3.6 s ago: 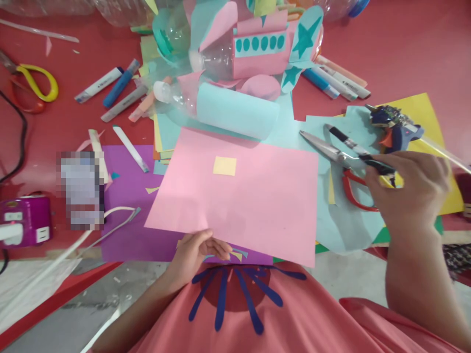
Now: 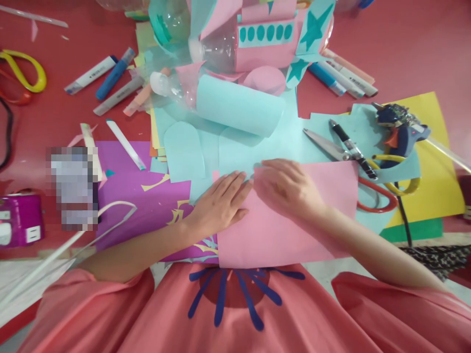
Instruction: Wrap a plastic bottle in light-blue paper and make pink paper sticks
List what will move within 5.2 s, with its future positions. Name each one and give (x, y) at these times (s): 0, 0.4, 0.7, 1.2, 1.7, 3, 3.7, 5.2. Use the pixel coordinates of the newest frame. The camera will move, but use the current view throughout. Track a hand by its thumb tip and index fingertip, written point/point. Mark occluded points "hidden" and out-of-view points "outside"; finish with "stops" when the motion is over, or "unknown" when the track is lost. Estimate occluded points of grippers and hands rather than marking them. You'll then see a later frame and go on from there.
black pen: (353, 149) (343, 134) (412, 133) (303, 167) (303, 173) (305, 170) (305, 169) (227, 149)
light-blue paper template piece: (235, 169) (233, 164) (233, 164) (233, 164) (233, 164) (233, 164) (233, 164) (225, 183)
left hand: (246, 208)/(250, 182) (246, 209)/(247, 182) (247, 209)/(246, 181) (247, 209)/(246, 181) (245, 209)/(246, 181) (244, 209)/(246, 181) (243, 209)/(246, 181) (249, 224)/(261, 211)
right hand: (270, 180)/(259, 175) (340, 142)/(348, 120) (421, 111)/(422, 92) (291, 157)/(262, 165) (260, 169)/(260, 167) (263, 170)/(266, 173) (263, 169)/(267, 173) (265, 169)/(256, 155)

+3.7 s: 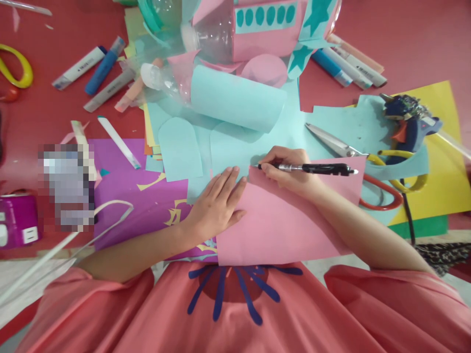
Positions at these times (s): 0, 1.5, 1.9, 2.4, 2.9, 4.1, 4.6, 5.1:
pink paper sheet: (288, 214) (288, 214) (288, 214) (286, 214) (281, 189) (271, 153) (270, 202) (276, 202)
black pen: (305, 168) (221, 144) stops
light-blue paper template piece: (230, 161) (221, 183) (221, 197) (218, 197) hidden hidden hidden hidden
left hand: (242, 207)/(245, 179) (248, 224)/(260, 210) (228, 184)/(227, 170) (220, 178)/(226, 158) (229, 177)/(219, 137) (242, 192)/(252, 197) unknown
right hand: (262, 167)/(266, 172) (264, 167)/(254, 153) (265, 164)/(272, 171) (286, 163)/(295, 168) (294, 140)/(303, 149) (293, 98)/(306, 98) (259, 133)/(273, 134) (268, 147)/(284, 149)

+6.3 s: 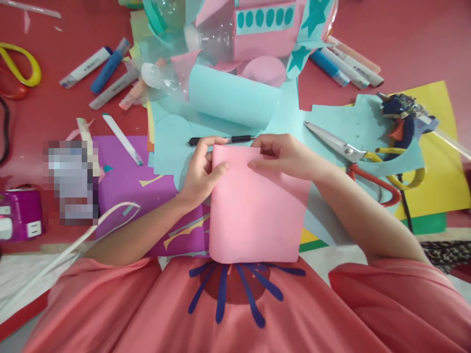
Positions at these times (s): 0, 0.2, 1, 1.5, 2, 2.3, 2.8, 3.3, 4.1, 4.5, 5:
pink paper sheet: (258, 205) (258, 206) (258, 206) (259, 206) (257, 207) (258, 207) (258, 208) (257, 208) (259, 208) (258, 205) (266, 201)
left hand: (236, 164)/(224, 145) (236, 162)/(225, 149) (229, 152)/(226, 152) (228, 151)/(226, 151) (223, 148)/(224, 153) (223, 148)/(224, 153) (220, 150)/(224, 152) (222, 150)/(221, 146) (219, 149)/(222, 140) (222, 152)/(220, 143) (226, 158)/(230, 160)
right hand: (247, 165)/(254, 161) (248, 164)/(258, 165) (245, 165)/(262, 166) (245, 164)/(266, 167) (247, 167)/(267, 167) (247, 165)/(268, 166) (249, 164)/(268, 167) (249, 162)/(268, 167) (249, 164)/(266, 170) (251, 160)/(268, 166) (261, 155)/(279, 162)

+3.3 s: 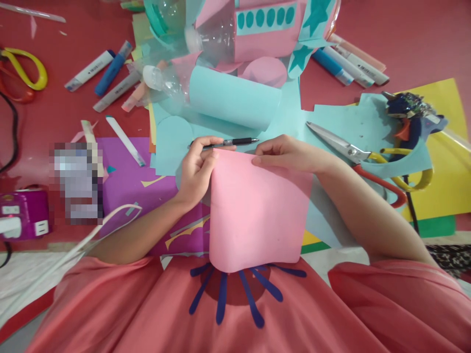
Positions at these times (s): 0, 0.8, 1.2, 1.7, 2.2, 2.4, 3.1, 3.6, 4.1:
pink paper sheet: (258, 209) (259, 210) (258, 207) (267, 202) (266, 193) (266, 193) (269, 204) (295, 170) (318, 154)
left hand: (222, 151)/(222, 147) (219, 150)/(222, 141) (222, 154)/(220, 144) (227, 159)/(230, 161) (228, 161)/(232, 161) (228, 161)/(232, 161) (237, 175)/(242, 176) (233, 178)/(240, 179) (234, 180)/(240, 182)
right hand: (249, 163)/(269, 167) (249, 164)/(267, 171) (251, 161)/(268, 167) (262, 156)/(279, 163) (270, 144)/(287, 154) (270, 143)/(288, 153) (264, 157)/(251, 160) (303, 117)/(291, 109) (332, 94)/(327, 86)

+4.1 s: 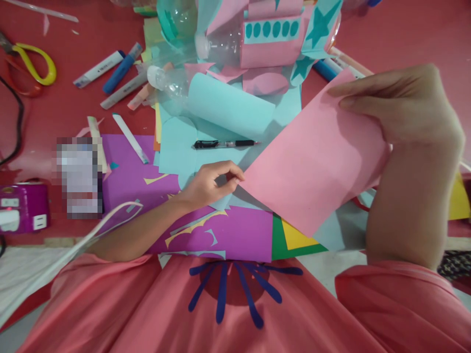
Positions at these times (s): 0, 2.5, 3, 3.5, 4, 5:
pink paper sheet: (318, 157) hidden (230, 167) (221, 170) (218, 150) (222, 164)
scissors with red and yellow handles: (362, 201) (362, 201) (362, 201) (362, 201) (362, 201) (385, 164)

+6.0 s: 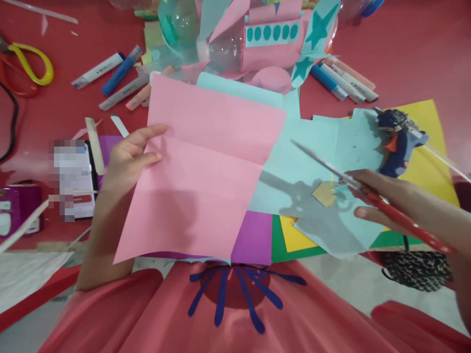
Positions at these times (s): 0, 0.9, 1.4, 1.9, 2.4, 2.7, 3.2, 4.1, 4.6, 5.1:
pink paper sheet: (205, 165) (206, 165) (206, 164) (208, 164) (213, 166) (226, 168) (227, 169) (235, 172) stops
scissors with red and yellow handles: (357, 186) (312, 192) (310, 190) (310, 189) (313, 193) (312, 192) (308, 188) (303, 188) stops
left hand: (165, 158)/(165, 126) (165, 161)/(164, 128) (166, 159)/(165, 128) (168, 159)/(165, 128) (172, 161)/(172, 131) (183, 163)/(181, 135) (191, 163)/(183, 135) (197, 165)/(200, 141) stops
right hand: (347, 208)/(336, 188) (299, 208)/(301, 193) (298, 205)/(301, 190) (298, 204)/(302, 191) (303, 208)/(307, 197) (302, 211)/(304, 198) (298, 207)/(301, 193) (293, 208)/(297, 193) stops

